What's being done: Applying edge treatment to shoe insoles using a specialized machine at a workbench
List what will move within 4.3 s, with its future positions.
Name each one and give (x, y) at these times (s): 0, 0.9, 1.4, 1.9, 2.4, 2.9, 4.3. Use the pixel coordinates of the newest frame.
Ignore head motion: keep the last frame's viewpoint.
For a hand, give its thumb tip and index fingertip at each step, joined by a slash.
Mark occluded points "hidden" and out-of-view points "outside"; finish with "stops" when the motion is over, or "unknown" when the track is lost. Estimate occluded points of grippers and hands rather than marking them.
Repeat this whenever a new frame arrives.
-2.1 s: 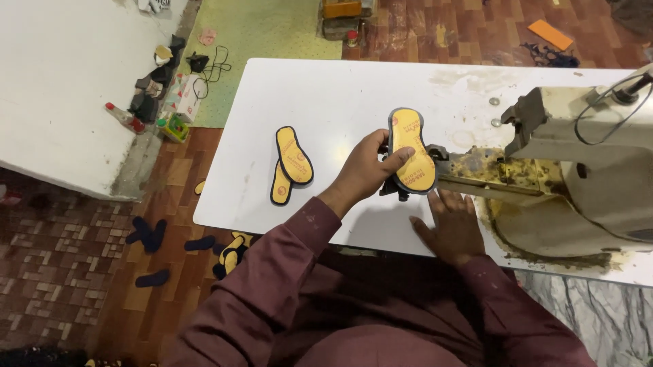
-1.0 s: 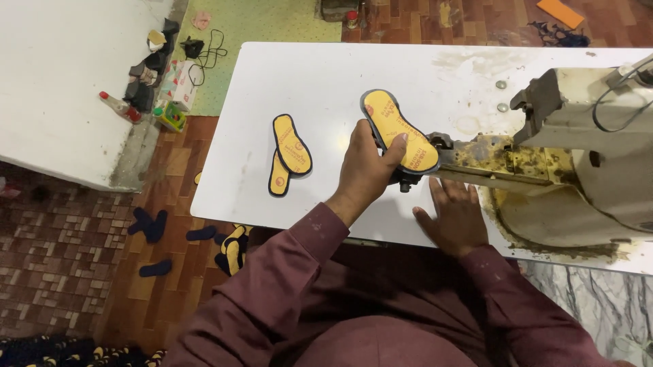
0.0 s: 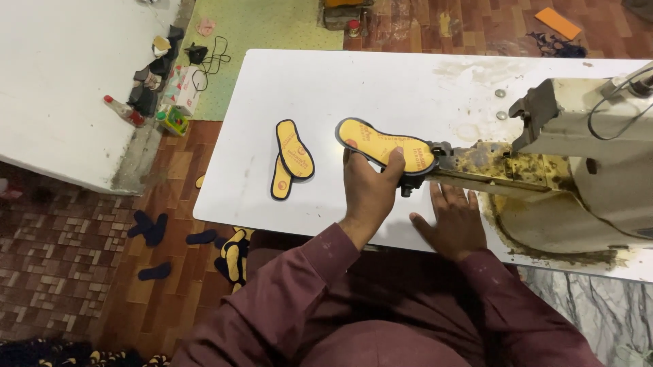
yellow insole with navy edge: (386, 146) (396, 153) (402, 158) (411, 178) (416, 154) (406, 135) (387, 140)
left hand: (399, 149)/(376, 147) (416, 148)/(419, 137) (413, 146)/(410, 140) (413, 160)/(398, 153) (416, 158)/(388, 134) (412, 144)/(394, 141) (406, 149)/(388, 153)

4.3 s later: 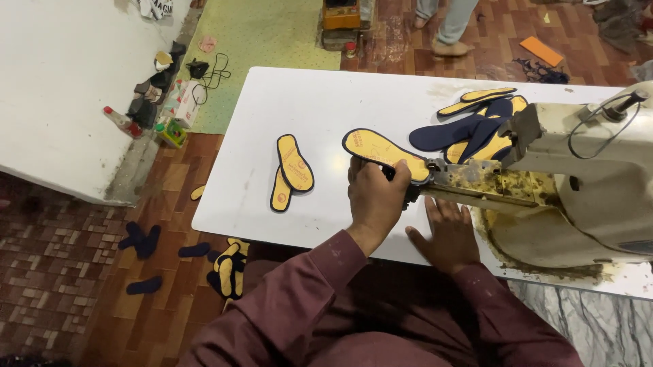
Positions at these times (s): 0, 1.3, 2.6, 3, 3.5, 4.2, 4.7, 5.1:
yellow insole with navy edge: (386, 155) (408, 171) (408, 155) (356, 146) (363, 165) (345, 155) (327, 172) (314, 171)
left hand: (403, 163)/(386, 167) (415, 156)/(414, 156) (395, 148)/(395, 143) (347, 124)/(378, 125) (370, 136)/(375, 144) (348, 131)/(352, 110) (327, 135)/(335, 141) (321, 143)/(313, 156)

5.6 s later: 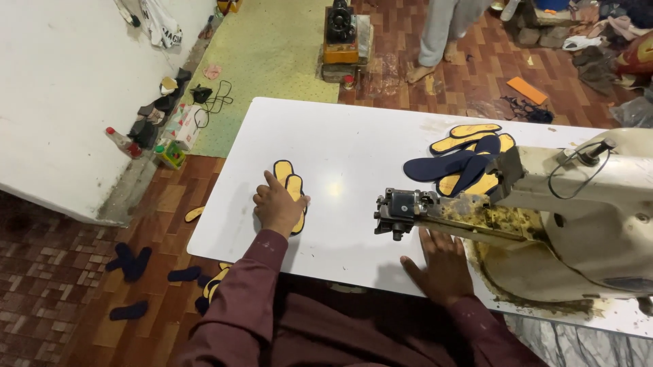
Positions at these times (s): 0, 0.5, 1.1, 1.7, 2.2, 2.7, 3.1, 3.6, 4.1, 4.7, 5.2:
yellow insole with navy edge: (295, 200) (318, 195) (171, 265) hidden hidden hidden hidden hidden hidden hidden hidden
yellow insole with navy edge: (284, 179) (327, 168) (174, 226) hidden hidden hidden hidden hidden hidden hidden hidden
yellow insole with navy edge: (300, 221) (311, 223) (179, 286) hidden hidden hidden hidden hidden hidden hidden hidden
pile of navy and yellow insoles: (464, 162) (464, 162) (464, 162) (464, 162) (465, 160) (446, 166) (381, 184) (378, 177) (374, 172) (354, 176) (354, 190)
yellow insole with navy edge: hidden hidden hidden hidden hidden hidden (334, 195) (337, 191) (330, 192) (346, 182) (328, 215)
left hand: (308, 198)/(265, 174) (329, 187)/(324, 179) (169, 249)/(176, 250) (204, 226)/(191, 216) (390, 189)/(398, 158) (383, 194)/(380, 168) (333, 207)/(315, 182) (339, 209)/(321, 182) (341, 208)/(321, 180) (323, 203)/(310, 176) (314, 217)/(320, 215)
right hand: (402, 258)/(422, 228) (403, 258)/(422, 229) (401, 258)/(421, 230) (410, 257)/(423, 232) (450, 180)/(481, 164) (412, 192)/(431, 170) (411, 203)/(434, 192) (434, 163)/(484, 150) (382, 196)/(404, 165) (390, 225)/(393, 226) (383, 251)/(362, 254)

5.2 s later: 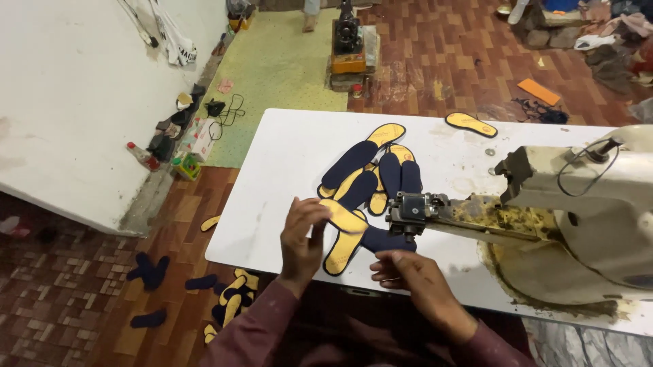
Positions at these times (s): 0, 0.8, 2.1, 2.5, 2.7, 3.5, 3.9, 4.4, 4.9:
yellow insole with navy edge: (341, 216) (416, 204) (411, 187) (396, 179) (393, 192) (392, 181) (386, 191) (396, 200) (405, 205)
left hand: (327, 218)/(333, 216) (415, 215)/(409, 178) (415, 191)/(409, 159) (405, 191)/(390, 160) (407, 201)/(389, 172) (402, 190)/(384, 161) (400, 201)/(371, 174) (416, 195)/(416, 189) (414, 199)/(408, 192)
right hand: (396, 250)/(375, 255) (440, 241)/(429, 251) (429, 245)/(435, 242) (430, 245)/(436, 241) (430, 246)/(435, 242) (434, 247)/(436, 243) stops

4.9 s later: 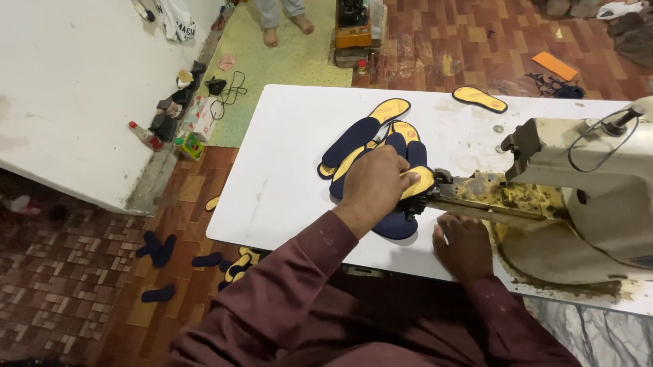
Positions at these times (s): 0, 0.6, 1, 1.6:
yellow insole with navy edge: (406, 183) (421, 203) (420, 184) (410, 158)
left hand: (415, 177)/(409, 170) (418, 216)/(402, 174) (416, 192)/(402, 159) (409, 166)/(391, 170)

